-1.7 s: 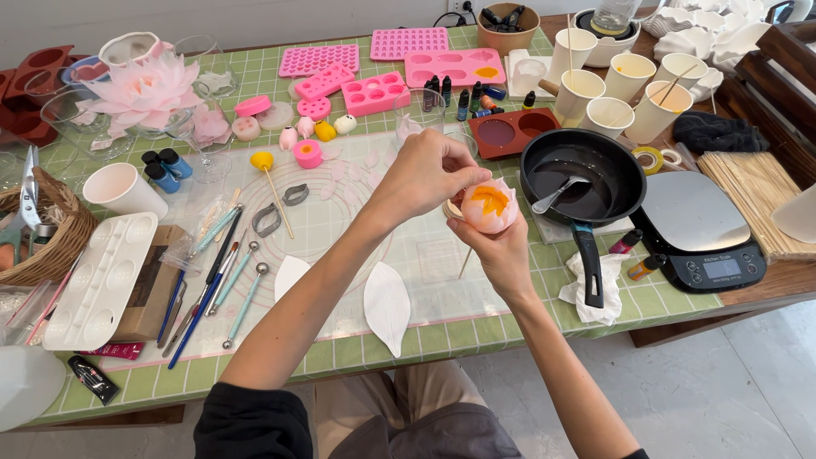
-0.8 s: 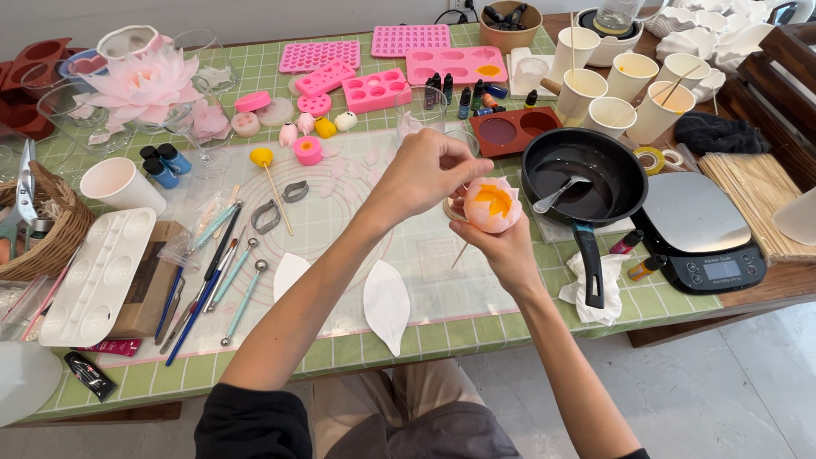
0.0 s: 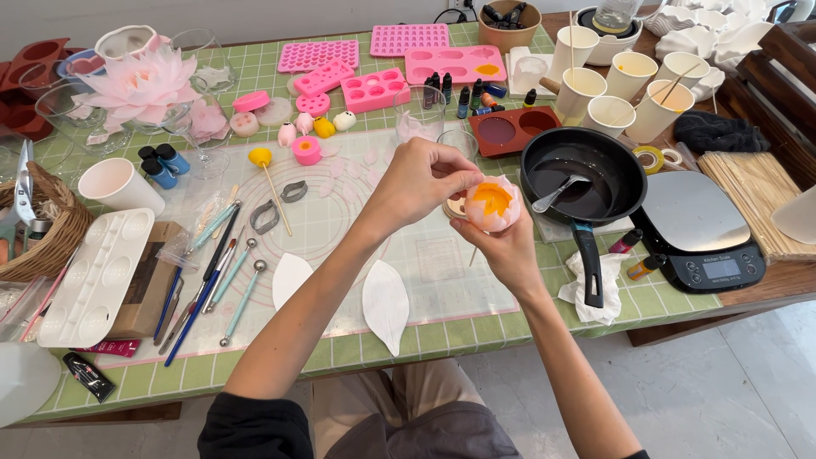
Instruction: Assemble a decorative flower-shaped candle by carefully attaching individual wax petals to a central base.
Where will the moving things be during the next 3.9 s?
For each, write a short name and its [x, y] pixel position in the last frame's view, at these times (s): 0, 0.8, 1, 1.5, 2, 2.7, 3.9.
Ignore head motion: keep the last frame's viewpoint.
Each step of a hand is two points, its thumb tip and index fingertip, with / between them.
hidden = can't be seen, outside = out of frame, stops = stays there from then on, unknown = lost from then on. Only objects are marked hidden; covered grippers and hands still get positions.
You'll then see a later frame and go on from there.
pink wax flower on a wooden stick: [492, 205] [503, 184] [501, 182] [505, 183] [505, 180] [501, 186] [510, 181]
left hand: [474, 179]/[475, 175] [472, 189]/[479, 157] [482, 196]/[485, 165] [485, 204]/[466, 150] [483, 200]/[467, 154] [492, 199]/[475, 166] [493, 196]/[482, 162]
right hand: [456, 223]/[478, 189] [522, 199]/[479, 172] [523, 199]/[479, 170] [524, 182]/[478, 167] [528, 179]/[481, 170] [518, 181]/[482, 181] [534, 177]/[491, 171]

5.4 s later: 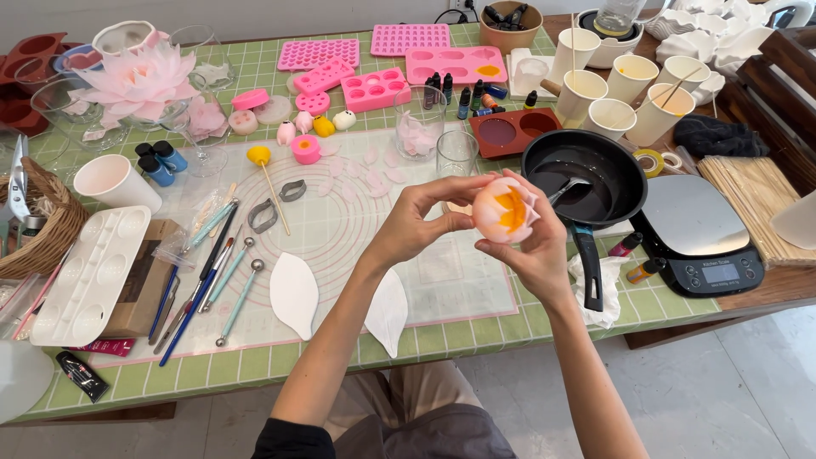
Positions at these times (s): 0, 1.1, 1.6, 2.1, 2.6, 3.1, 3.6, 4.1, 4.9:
pink wax flower on a wooden stick: [505, 210] [495, 204] [492, 207] [498, 208] [496, 212] [496, 210] [493, 216] [493, 216] [480, 223]
thin pale pink wax petal: hidden hidden hidden [465, 96] [532, 127] [535, 138] [537, 150] [539, 160] [464, 196]
left hand: [475, 221]/[489, 178] [408, 119]/[412, 114] [421, 100]/[420, 101] [463, 91]/[454, 75] [525, 127]/[557, 113] [544, 155]/[549, 152] [532, 173]/[536, 167] [534, 156]/[532, 149] [458, 177]/[459, 175]
right hand: [477, 245]/[507, 175] [506, 215]/[480, 197] [506, 218]/[474, 201] [512, 221]/[481, 203] [509, 224]/[478, 209] [509, 222]/[479, 207] [501, 226]/[476, 215] [498, 232]/[479, 211] [450, 241]/[491, 200]

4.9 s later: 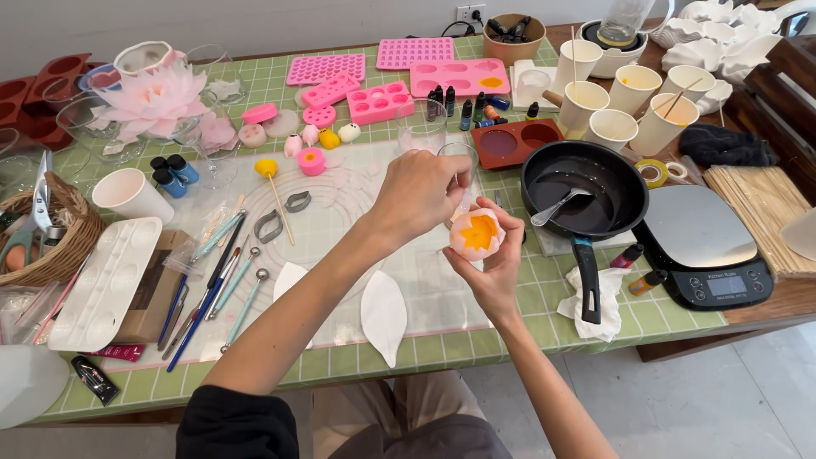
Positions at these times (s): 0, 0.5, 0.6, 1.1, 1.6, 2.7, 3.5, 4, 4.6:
pink wax flower on a wooden stick: [477, 235] [470, 226] [470, 225] [466, 221] [466, 215] [466, 205] [467, 201] [460, 204] [467, 199]
left hand: [454, 190]/[456, 188] [462, 199]/[461, 194] [468, 198]/[461, 194] [465, 192]/[458, 191] [459, 178]/[461, 179] [435, 169]/[445, 170] [427, 180]/[441, 172] [453, 194]/[449, 168] [446, 180]/[457, 170]
right hand: [447, 252]/[487, 212] [442, 247]/[480, 211] [441, 246]/[481, 209] [438, 243]/[473, 207] [436, 238]/[469, 184] [438, 226]/[457, 183] [437, 222]/[461, 178] [430, 224]/[459, 179] [437, 221]/[464, 181]

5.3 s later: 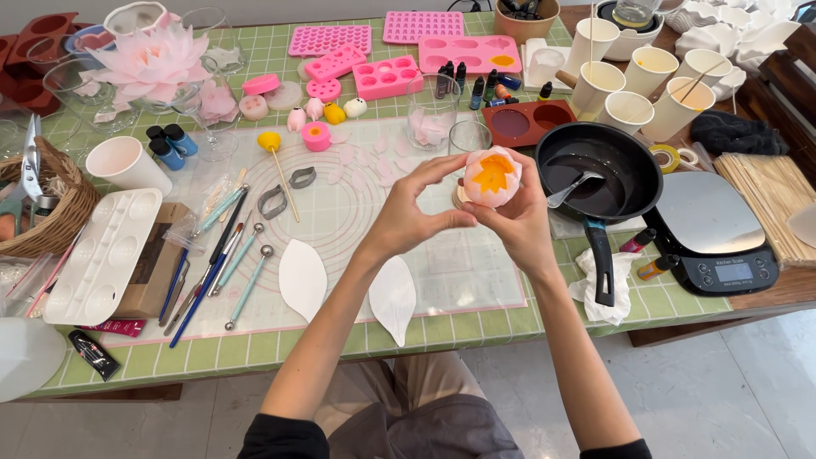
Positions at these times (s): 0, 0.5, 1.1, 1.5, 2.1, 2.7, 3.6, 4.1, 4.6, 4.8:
pink wax flower on a wooden stick: [491, 177] [492, 183] [493, 184] [491, 186] [496, 181] [496, 182] [494, 195] [484, 188] [502, 197] [501, 198]
left hand: [473, 223]/[467, 157] [489, 226]/[478, 159] [488, 220]/[480, 158] [486, 221]/[479, 161] [480, 218]/[476, 173] [479, 214]/[477, 167] [488, 236]/[462, 127] [504, 231]/[480, 150] [503, 237]/[490, 180] [506, 241]/[493, 199]
right hand: [470, 208]/[497, 151] [469, 211]/[492, 158] [468, 212]/[490, 162] [466, 213]/[488, 165] [465, 205]/[490, 162] [467, 204]/[489, 163] [476, 225]/[495, 164] [460, 225]/[493, 149] [464, 215]/[488, 167] [465, 219]/[485, 170]

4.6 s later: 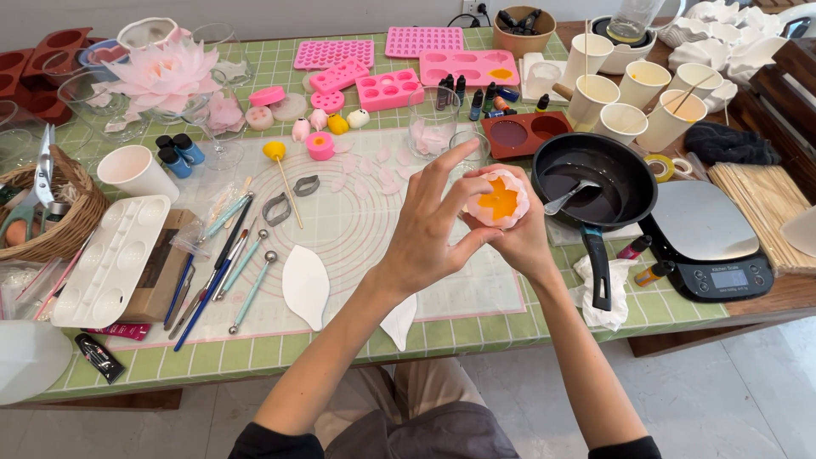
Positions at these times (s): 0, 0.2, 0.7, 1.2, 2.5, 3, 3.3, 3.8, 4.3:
pink wax flower on a wooden stick: [497, 200] [497, 201] [491, 217] [491, 216] [498, 205] [496, 194] [496, 196] [493, 193] [491, 189]
left hand: [499, 239]/[485, 184] [502, 243]/[489, 202] [499, 207]/[503, 192] [496, 195]/[503, 178] [495, 244]/[511, 168] [484, 232]/[501, 155] [487, 210]/[492, 136] [489, 182]/[488, 127] [495, 228]/[485, 133]
right hand: [461, 219]/[483, 172] [462, 223]/[480, 175] [467, 251]/[466, 207] [464, 247]/[465, 201] [466, 228]/[516, 149] [460, 227]/[501, 164] [462, 218]/[492, 164] [463, 216]/[492, 162] [472, 226]/[486, 162]

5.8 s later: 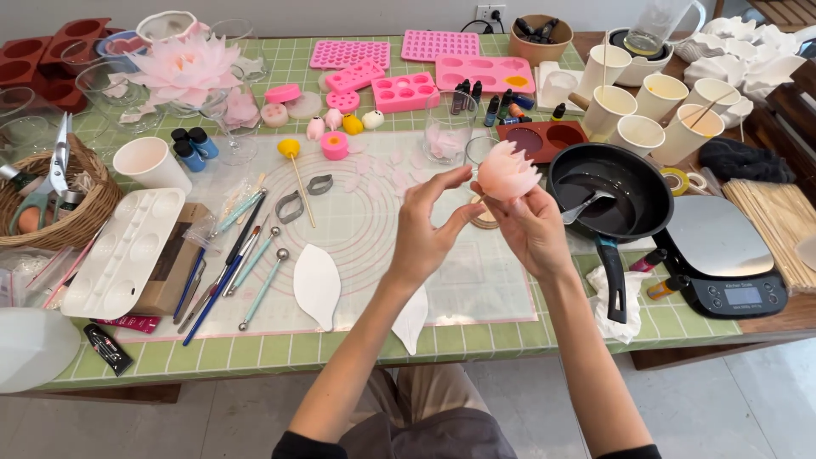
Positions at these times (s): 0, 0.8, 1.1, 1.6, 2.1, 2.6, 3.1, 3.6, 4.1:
pink wax flower on a wooden stick: [506, 175] [526, 177] [527, 176] [518, 185] [512, 195] [496, 184] [438, 149] [465, 162] [441, 187]
left hand: [487, 212]/[466, 167] [517, 203]/[491, 174] [514, 202]/[499, 168] [495, 194]/[483, 176] [488, 205]/[475, 186] [471, 213]/[466, 206] [425, 190]/[431, 190] [439, 193]/[442, 194] [409, 190]/[408, 204]
right hand: [515, 197]/[497, 168] [529, 185]/[500, 169] [529, 184]/[500, 168] [523, 192]/[493, 178] [517, 205]/[481, 186] [489, 192]/[475, 172] [550, 169]/[489, 155] [525, 176]/[498, 147] [506, 240]/[504, 229]

